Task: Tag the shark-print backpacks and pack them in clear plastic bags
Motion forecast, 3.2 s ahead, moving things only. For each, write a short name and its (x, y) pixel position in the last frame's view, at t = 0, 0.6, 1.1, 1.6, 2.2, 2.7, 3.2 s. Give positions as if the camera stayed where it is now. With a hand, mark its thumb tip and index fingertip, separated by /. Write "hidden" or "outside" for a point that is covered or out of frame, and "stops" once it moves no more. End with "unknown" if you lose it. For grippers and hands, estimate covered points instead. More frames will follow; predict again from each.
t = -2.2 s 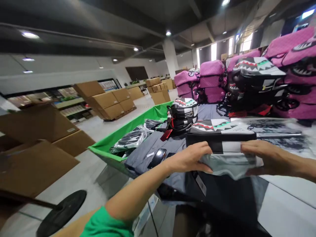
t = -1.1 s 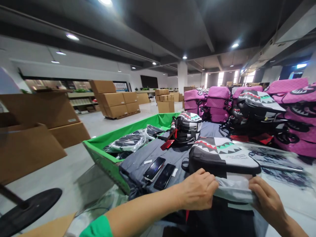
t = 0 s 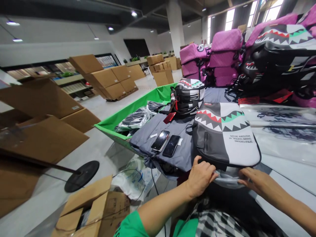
white protective handle wrap: (228, 179) (230, 176) (229, 184) (233, 186) (232, 187) (243, 186) (242, 179)
left hand: (217, 173)/(212, 171) (220, 183)/(219, 173) (215, 185)/(211, 183) (218, 190)/(219, 189) (214, 191)/(221, 190) (240, 184)/(232, 195) (241, 188)/(233, 191)
right hand: (240, 178)/(241, 178) (247, 176)/(244, 180) (244, 173)/(246, 183) (257, 187)/(251, 189) (251, 174)/(251, 182) (256, 178)/(248, 181) (254, 171)/(249, 176)

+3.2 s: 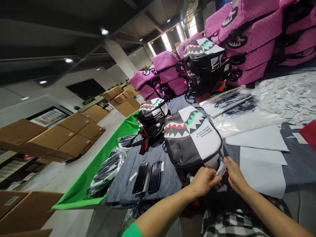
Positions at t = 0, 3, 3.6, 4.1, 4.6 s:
black and white shark-print backpack: (192, 140) (190, 133) (192, 134) stops
white protective handle wrap: (221, 170) (215, 158) (217, 156) stops
left hand: (222, 179)/(219, 187) (218, 169)/(212, 167) (215, 161)/(213, 169) (215, 163)/(217, 163) (215, 166)/(215, 161)

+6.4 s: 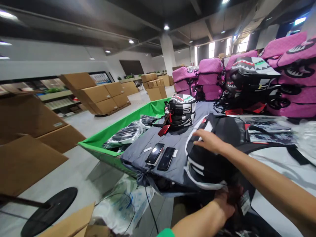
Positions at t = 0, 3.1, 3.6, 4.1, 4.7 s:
black and white shark-print backpack: (215, 150) (213, 140) stops
red and black hang tags: (243, 203) (233, 197) (212, 211) (232, 209) (232, 208)
left hand: (233, 178)/(241, 182) (221, 181)/(224, 179) (212, 195)/(212, 186) (223, 197)/(218, 186) (212, 176)/(209, 176)

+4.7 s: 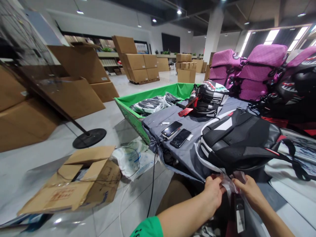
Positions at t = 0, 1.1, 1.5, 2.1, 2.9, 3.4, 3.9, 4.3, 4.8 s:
red and black hang tags: (239, 216) hidden hidden (225, 209) (225, 207) (222, 204) (235, 210) (227, 206) (229, 210)
translucent protective wrap sheet: (242, 201) (234, 188) (228, 182) (228, 177) (227, 177) (225, 176) (233, 186) (242, 207) (242, 212)
right hand: (232, 178)/(233, 181) (240, 175)/(241, 175) (230, 171)/(233, 175) (228, 187)/(226, 185) (230, 180)/(227, 180) (229, 174)/(230, 180) (234, 175)/(233, 178) (272, 202)/(274, 201) unknown

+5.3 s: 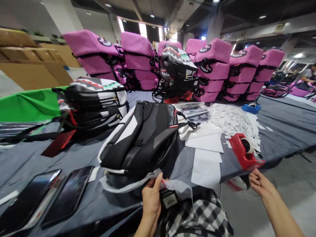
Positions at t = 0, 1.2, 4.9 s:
black and white shark-print backpack: (141, 140) (141, 140) (158, 144)
translucent protective wrap sheet: (178, 188) (171, 185) hidden
left hand: (162, 173)/(160, 174) (156, 172)/(162, 170) (129, 116)/(129, 120)

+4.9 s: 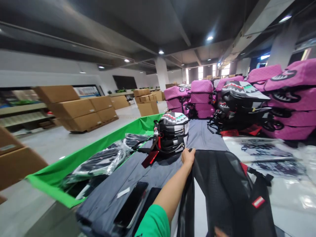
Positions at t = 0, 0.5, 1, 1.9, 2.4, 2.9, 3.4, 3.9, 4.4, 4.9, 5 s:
black and white shark-print backpack: (225, 197) (231, 199) (233, 196) (236, 205) (231, 207) (218, 191) (219, 205) (221, 228) (221, 207) (221, 200) (221, 197)
left hand: (194, 150)/(194, 154) (225, 155)/(224, 152) unknown
right hand: (206, 231)/(204, 218) (255, 169)/(265, 175) (295, 166)/(299, 170) (263, 164)/(267, 163) (239, 145)/(243, 141) (215, 157)/(218, 152) (216, 161)/(219, 153) (223, 186)/(217, 177) (212, 168)/(213, 164) (224, 160)/(217, 152) (228, 161)/(221, 154)

